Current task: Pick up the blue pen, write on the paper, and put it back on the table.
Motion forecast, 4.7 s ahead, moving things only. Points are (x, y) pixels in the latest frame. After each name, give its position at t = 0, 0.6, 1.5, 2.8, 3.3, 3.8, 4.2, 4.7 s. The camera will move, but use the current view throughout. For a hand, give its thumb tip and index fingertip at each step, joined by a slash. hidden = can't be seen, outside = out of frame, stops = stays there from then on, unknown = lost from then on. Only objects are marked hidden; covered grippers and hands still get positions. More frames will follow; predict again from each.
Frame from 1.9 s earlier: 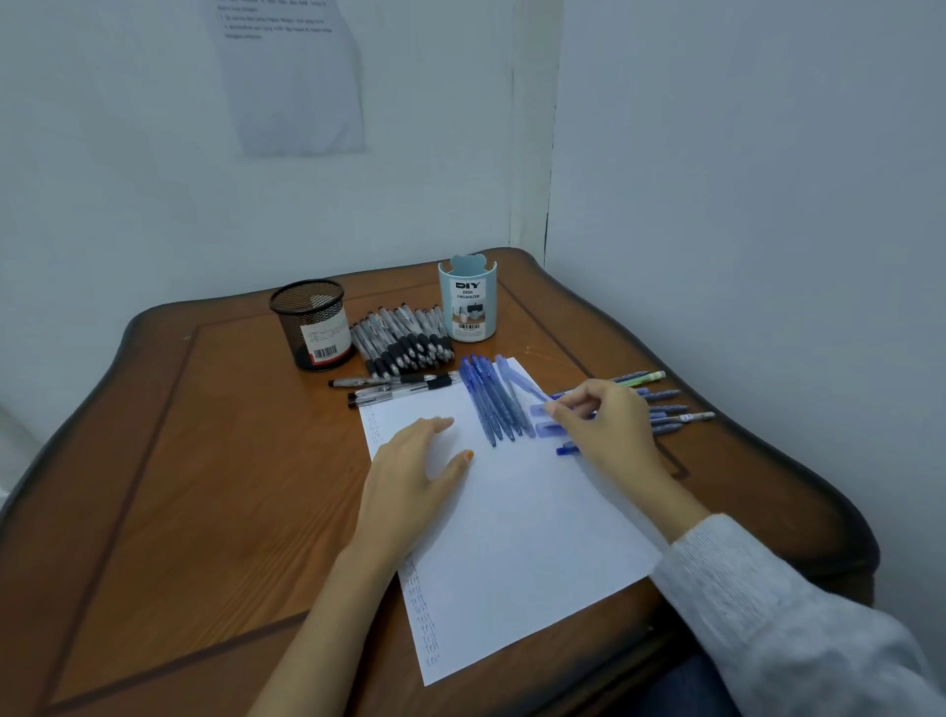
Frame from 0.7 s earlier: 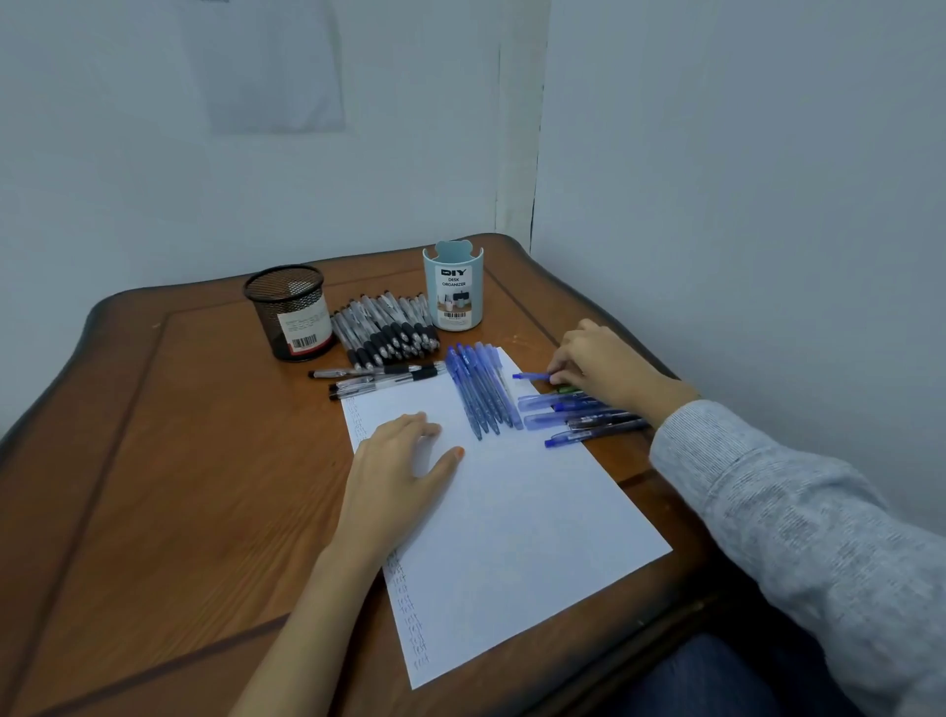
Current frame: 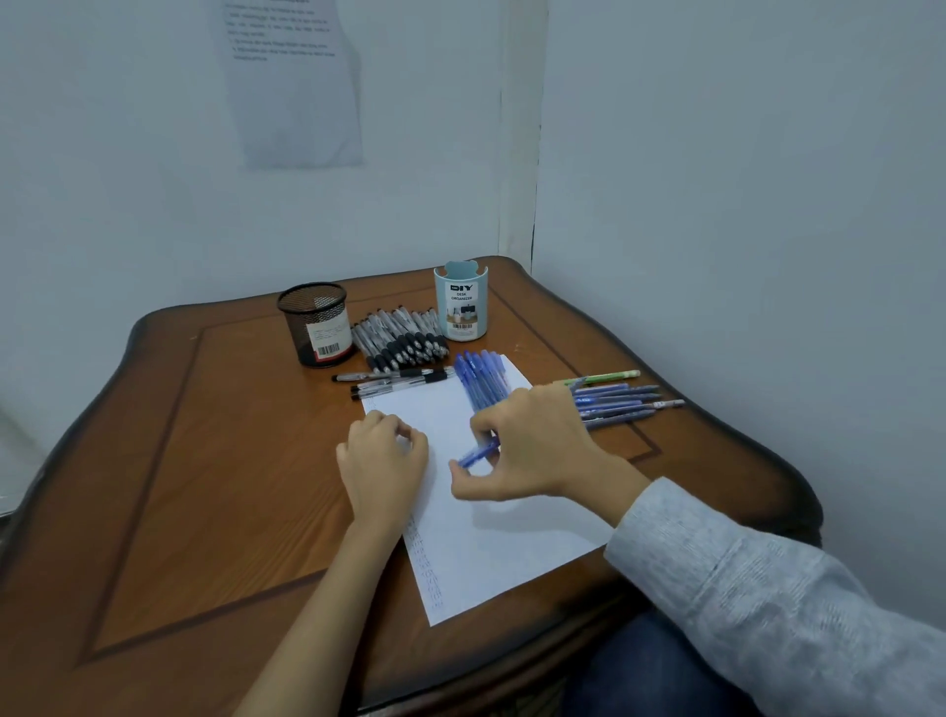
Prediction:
blue pen with printed barrel: (495, 445) (516, 480) (484, 534) (484, 527) (485, 526) (524, 424) (519, 430) (510, 368)
white sheet of paper: (488, 517) (488, 517) (488, 517) (488, 517) (488, 517) (482, 504) (487, 497) (505, 503)
left hand: (406, 430)/(408, 442) (415, 532)/(416, 493) (430, 562)/(413, 488) (431, 562)/(414, 488) (430, 561)/(422, 491) (430, 568)/(433, 515) (428, 541)/(436, 521) (423, 435)/(405, 407)
right hand: (447, 461)/(501, 458) (453, 451)/(468, 507) (446, 527)/(466, 567) (450, 523)/(468, 557) (480, 446)/(452, 484) (518, 390)/(487, 397) (510, 412)/(509, 401) (505, 360)/(510, 355)

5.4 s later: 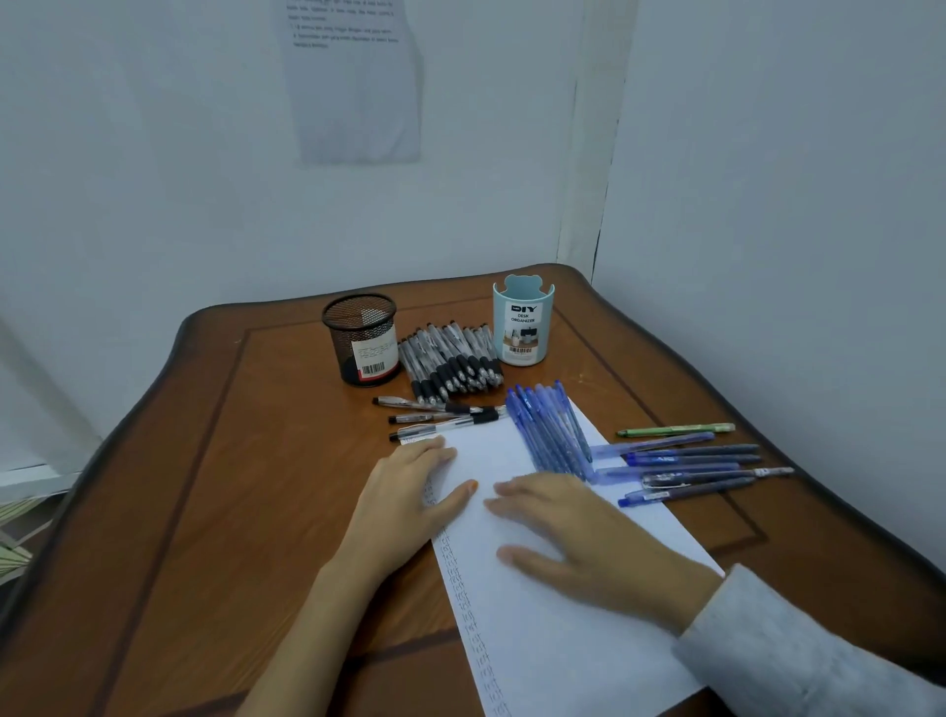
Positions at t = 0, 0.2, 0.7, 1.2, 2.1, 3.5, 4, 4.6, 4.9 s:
blue pen with printed barrel: (573, 421) (573, 421) (573, 421) (594, 413) hidden (587, 371) stops
bunch of blue pens: (547, 432) (547, 432) (547, 432) (561, 442) (564, 371) hidden (584, 392) stops
green pen: (676, 429) (676, 429) (676, 429) (676, 429) (676, 429) (499, 333) (486, 384) (484, 393) (479, 400)
left hand: (476, 479)/(459, 438) (462, 466)/(461, 432) (454, 467)/(457, 437) (456, 510)/(449, 449) (453, 504)/(450, 451) (435, 472)/(431, 446) (445, 479)/(429, 460) (447, 478)/(427, 468) (448, 478)/(435, 467)
right hand: (496, 544)/(480, 490) (496, 561)/(476, 490) (507, 598)/(484, 506) (539, 465)/(560, 405) (559, 383)/(575, 349) (492, 353)/(485, 337) (442, 368)/(446, 399) (437, 389)/(465, 419) (446, 400)/(463, 424)

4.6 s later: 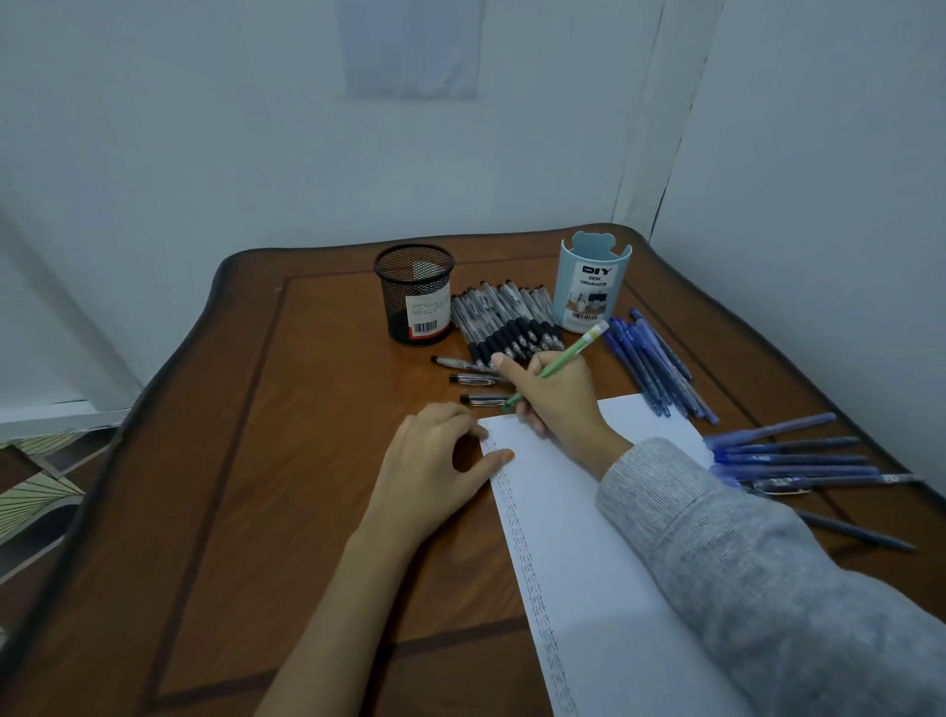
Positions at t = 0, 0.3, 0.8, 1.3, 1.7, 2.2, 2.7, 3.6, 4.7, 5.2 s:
green pen: (559, 362) (549, 370) (548, 372) (570, 361) (409, 431) outside hidden hidden hidden hidden
lavender-blue stick pen: (773, 430) (773, 430) (773, 430) (773, 430) (773, 430) hidden hidden hidden (771, 431) (740, 417)
translucent blue pen cap: (727, 439) (727, 439) (727, 439) (727, 439) (727, 439) hidden hidden hidden hidden (695, 409)
left hand: (511, 452)/(487, 438) (512, 451)/(495, 438) (512, 450)/(496, 435) (499, 443)/(489, 433) (283, 415)/(311, 405) outside outside outside (598, 479)/(585, 445) (587, 463)/(573, 437)
right hand: (499, 354)/(531, 389) (506, 367)/(526, 394) (512, 380)/(527, 396) (523, 341)/(531, 370) (391, 430)/(381, 436) outside outside (89, 635)/(76, 646) (735, 425)/(719, 417) (708, 412)/(702, 412)

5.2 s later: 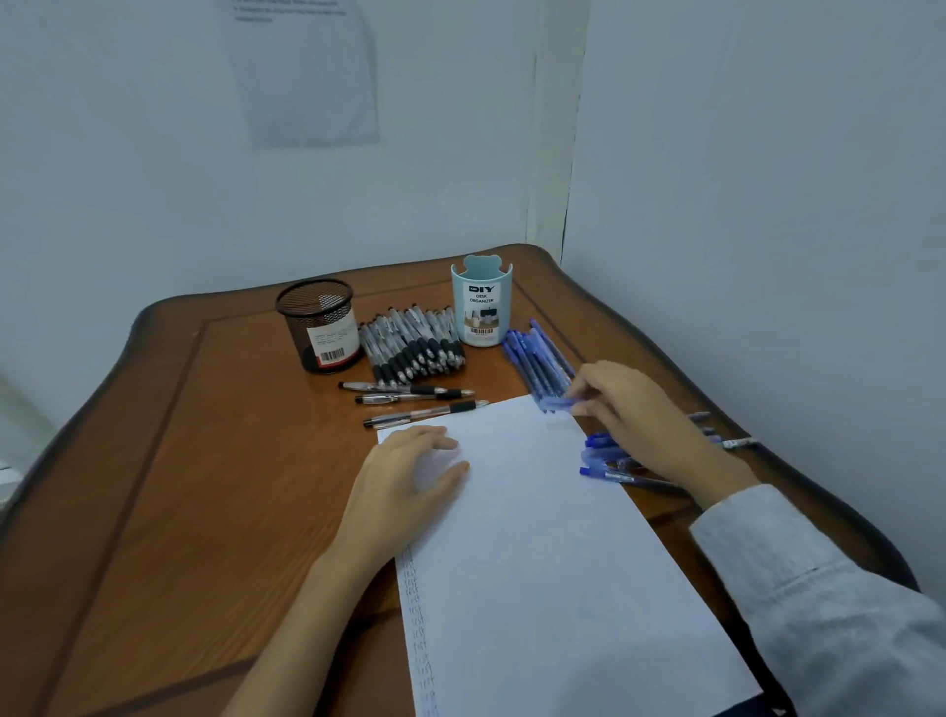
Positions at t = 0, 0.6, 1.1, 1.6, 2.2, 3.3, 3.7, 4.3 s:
lavender-blue stick pen: (584, 404) (525, 430) (553, 428) (572, 413) (449, 373) (449, 367) (438, 379) (440, 383)
translucent blue pen cap: (556, 402) (499, 429) (519, 424) (525, 432) stops
left hand: (467, 461)/(460, 440) (395, 469)/(401, 454) (402, 467)/(400, 457) (398, 464)/(393, 443) (397, 464)/(392, 446) (398, 471)/(393, 457) stops
right hand: (574, 403)/(569, 405) (504, 436)/(516, 447) (523, 413)/(541, 418) (549, 365)/(519, 354) (422, 345)/(401, 385) (430, 340)/(418, 394) (394, 378)/(422, 407) (414, 400)/(424, 410)

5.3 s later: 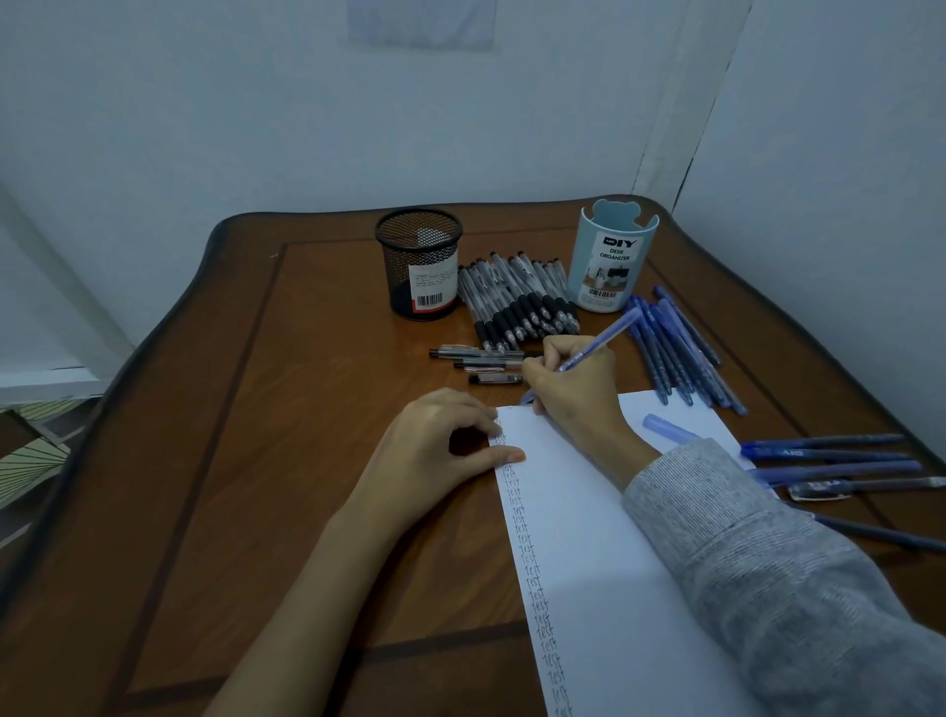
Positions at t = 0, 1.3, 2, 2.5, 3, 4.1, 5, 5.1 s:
lavender-blue stick pen: (582, 355) (602, 346) (820, 376) (806, 397) (830, 388) (797, 409) (723, 337) (723, 337)
translucent blue pen cap: (671, 430) (671, 430) (671, 430) (666, 428) (687, 406) (670, 406) hidden hidden
left hand: (527, 455)/(509, 431) (524, 446)/(504, 421) (545, 422)/(536, 419) (693, 426)/(677, 417) (706, 410)/(705, 409) (696, 422)/(713, 399) (657, 438)/(635, 399) (658, 440)/(636, 394)
right hand: (534, 365)/(552, 381) (541, 334)/(562, 364) (778, 359)/(749, 369) (796, 374)/(769, 399) (835, 359)/(797, 371) (761, 403)/(746, 393) (722, 343)/(730, 346) (723, 344)/(731, 346)

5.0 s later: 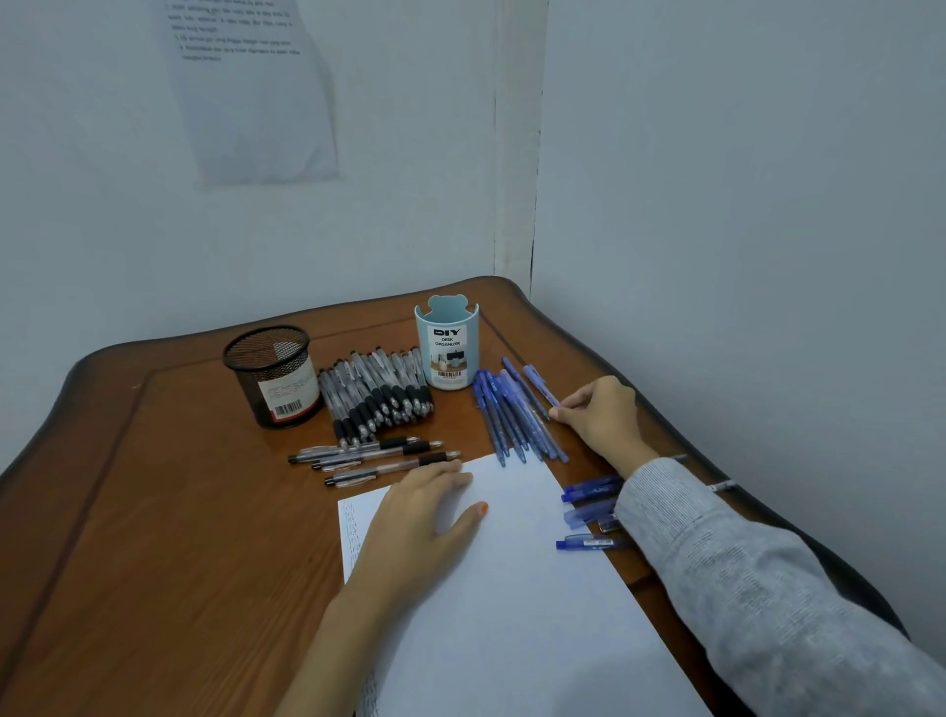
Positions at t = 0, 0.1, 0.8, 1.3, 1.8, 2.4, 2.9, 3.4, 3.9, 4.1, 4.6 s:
blue pen with dark grip: (599, 489) (599, 489) (612, 494) (532, 487) (443, 508) (406, 439) (392, 438) (396, 443) stops
left hand: (484, 503)/(474, 468) (483, 505)/(474, 464) (492, 528)/(475, 478) (460, 522)/(467, 501) (346, 536)/(359, 517) (356, 542)/(358, 515) stops
right hand: (549, 401)/(560, 401) (549, 402)/(559, 402) (590, 471)/(576, 469) (451, 483)/(508, 470) (394, 501)/(398, 490) (372, 419)/(359, 444) (345, 430)/(383, 464) (377, 453)/(387, 471) stops

